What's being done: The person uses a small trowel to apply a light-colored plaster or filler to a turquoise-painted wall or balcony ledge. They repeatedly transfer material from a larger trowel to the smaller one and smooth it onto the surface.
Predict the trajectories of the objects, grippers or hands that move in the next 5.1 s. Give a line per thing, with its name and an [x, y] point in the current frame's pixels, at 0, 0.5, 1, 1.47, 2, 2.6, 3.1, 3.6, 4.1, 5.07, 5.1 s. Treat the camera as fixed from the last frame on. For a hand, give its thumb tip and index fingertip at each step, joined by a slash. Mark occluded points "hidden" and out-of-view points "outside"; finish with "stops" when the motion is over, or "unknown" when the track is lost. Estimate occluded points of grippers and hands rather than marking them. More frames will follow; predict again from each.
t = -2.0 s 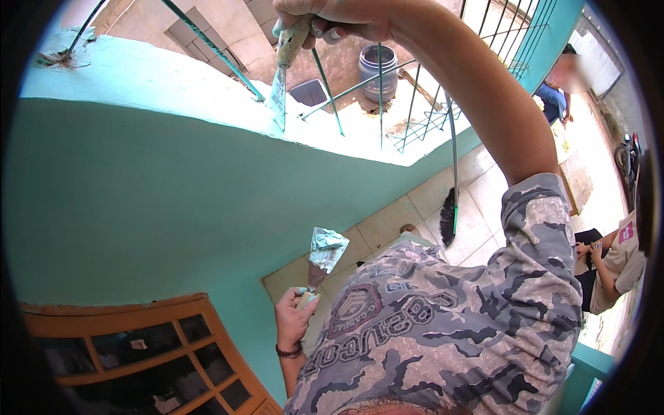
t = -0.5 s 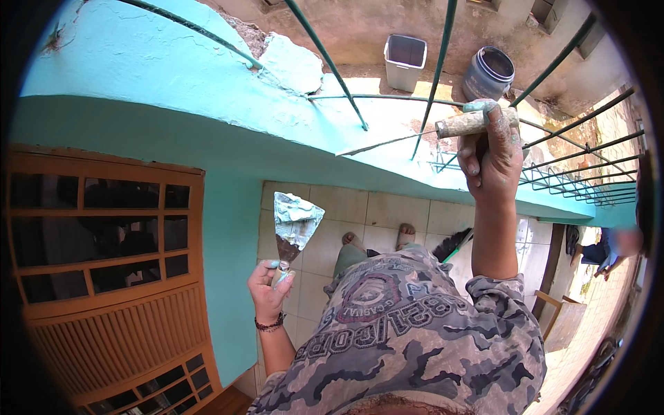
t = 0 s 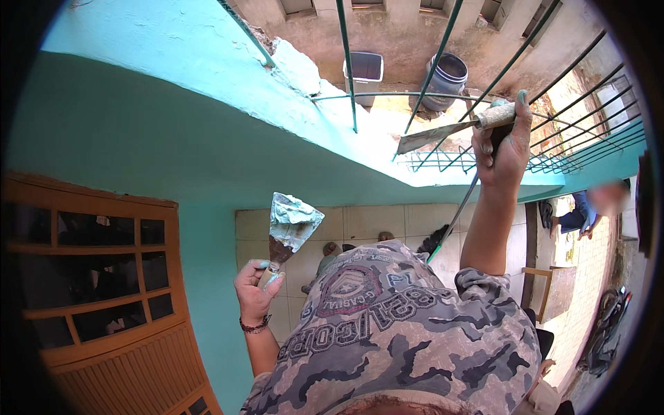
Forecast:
wide putty knife: [285, 241] [301, 226] [295, 225] [288, 228] [290, 231] [294, 231] [293, 231] [298, 234] stops
narrow putty knife: [467, 124] [409, 34] [413, 36] [371, 6] [379, 34] [384, 43] [398, 32] [380, 32] [396, 21] [421, 29] [424, 32]
left hand: [283, 277]/[271, 267] [288, 265]/[280, 255] [286, 261]/[277, 253] [282, 264]/[273, 256] [282, 265]/[275, 259] [285, 263]/[279, 258] [285, 265]/[279, 259] stops
right hand: [524, 97]/[495, 105] outside outside outside outside outside outside outside outside [451, 7]/outside [450, 13]/outside

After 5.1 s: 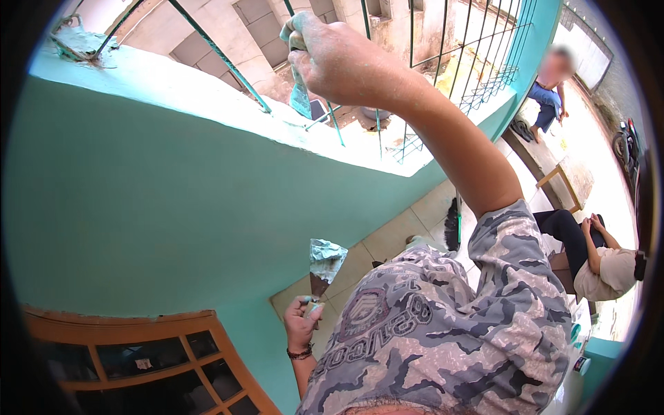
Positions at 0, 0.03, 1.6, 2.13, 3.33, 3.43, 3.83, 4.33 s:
wide putty knife: [322, 274] [322, 273] [326, 277] [330, 278] [310, 320] stops
narrow putty knife: [299, 83] [302, 84] [432, 186] [416, 220] [330, 296] [329, 296] [331, 301] [333, 301]
left hand: [322, 306]/[315, 300] [322, 306]/[315, 300] [337, 306]/[330, 303] [340, 306]/[335, 304] [345, 318]/[332, 319] [344, 317]/[333, 319] [344, 321]/[333, 323] [346, 323]/[335, 324]
right hand: [303, 56]/[301, 37] [306, 60]/[304, 41] [458, 184]/[447, 177] [446, 227]/[427, 223] [342, 297]/[343, 290] [354, 267]/[356, 259] [346, 197]/[342, 187] [348, 200]/[344, 187]

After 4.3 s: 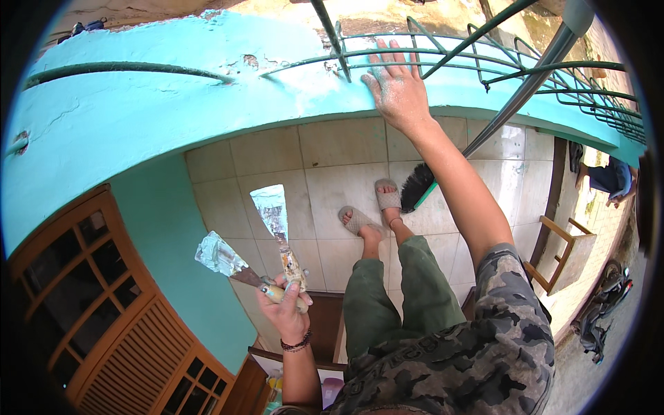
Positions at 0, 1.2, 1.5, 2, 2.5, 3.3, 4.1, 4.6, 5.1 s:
wide putty knife: [239, 270] [241, 262] [248, 256] [234, 278] [244, 275] [270, 335] [249, 323] [240, 325] [234, 321]
narrow putty knife: [280, 238] [292, 232] [302, 229] [368, 200] [361, 335] [337, 308] outside outside outside
left hand: [294, 285]/[277, 280] [300, 280]/[279, 275] [303, 283]/[282, 272] [292, 317]/[275, 311] [282, 331]/[268, 319] [266, 370]/[245, 350] [246, 360]/[226, 346] stops
right hand: [370, 74]/[374, 50] [389, 135]/[388, 117] [314, 260]/[302, 244] [385, 237]/[381, 203] [424, 389]/[451, 324] [413, 317]/[386, 262] unknown

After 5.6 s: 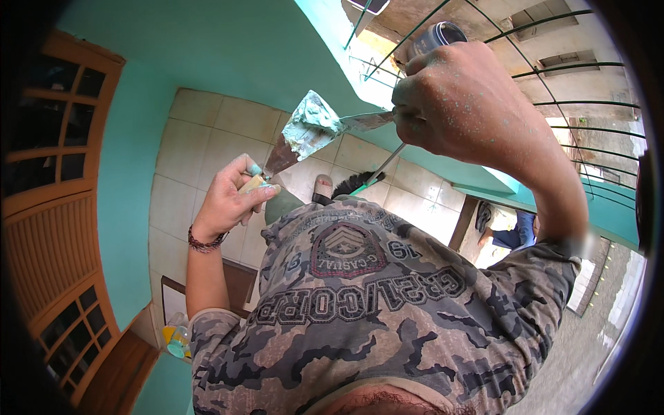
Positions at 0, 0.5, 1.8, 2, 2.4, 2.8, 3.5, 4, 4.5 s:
wide putty knife: [293, 145] [294, 146] [299, 143] [298, 141] [290, 134] [248, 128] [240, 113] [232, 104] [239, 100]
narrow putty knife: [382, 118] [385, 118] [386, 120] [380, 123] [371, 116] [389, 108] [359, 50] hidden hidden
left hand: [273, 191]/[258, 181] [285, 191]/[270, 182] [299, 181]/[283, 177] [294, 178]/[277, 176] [289, 170]/[274, 168] [258, 171]/[244, 169] [230, 144]/[222, 138] [222, 135]/[213, 125] [228, 131]/[219, 122]
right hand: [421, 113]/[422, 104] [418, 114]/[414, 115] [416, 129]/[407, 136] [409, 133]/[402, 139] [397, 127]/[384, 134] [405, 125]/[394, 122] [366, 53]/[374, 57] [359, 37]/[362, 44] [353, 23]/[359, 36]

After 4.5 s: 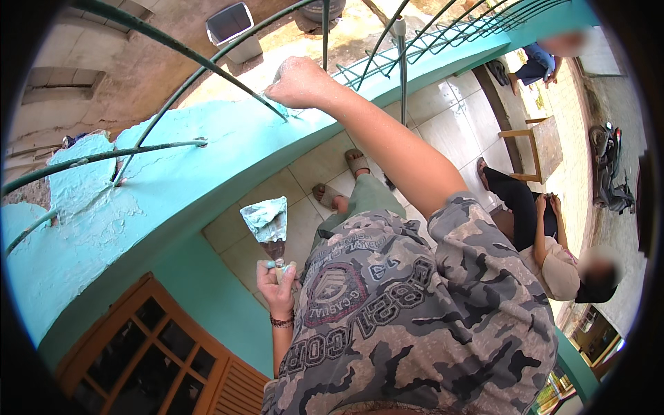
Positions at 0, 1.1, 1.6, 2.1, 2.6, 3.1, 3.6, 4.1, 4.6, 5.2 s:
narrow putty knife: hidden hidden hidden hidden hidden [289, 101] [285, 92] [281, 85] [265, 72] [281, 67]
right hand: [271, 91]/[287, 91] [290, 95]/[307, 92] [278, 99]/[291, 95] [288, 100]/[298, 95] [286, 91]/[293, 89] [283, 89]/[291, 83] [277, 82]/[277, 83] [259, 67]/[264, 70] [242, 65]/[244, 71] [245, 41]/[252, 42]

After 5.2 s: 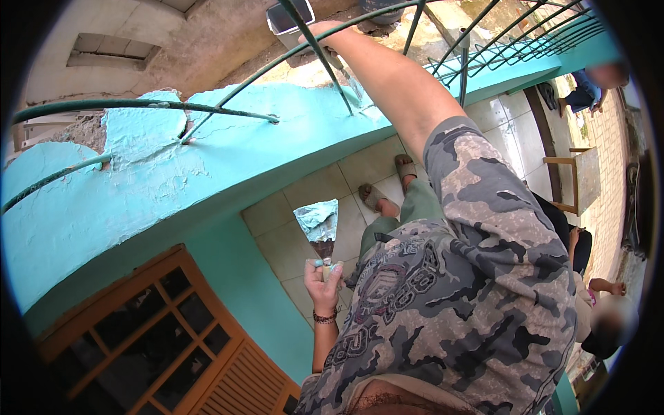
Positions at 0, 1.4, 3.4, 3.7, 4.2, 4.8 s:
narrow putty knife: [342, 75] [333, 68] [337, 76] [350, 87] [344, 76] [338, 74]
right hand: [309, 46]/[315, 47] [307, 49]/[312, 54] [320, 59]/[318, 60] [323, 64]/[328, 66] [321, 57]/[322, 57] [320, 51]/[323, 56]

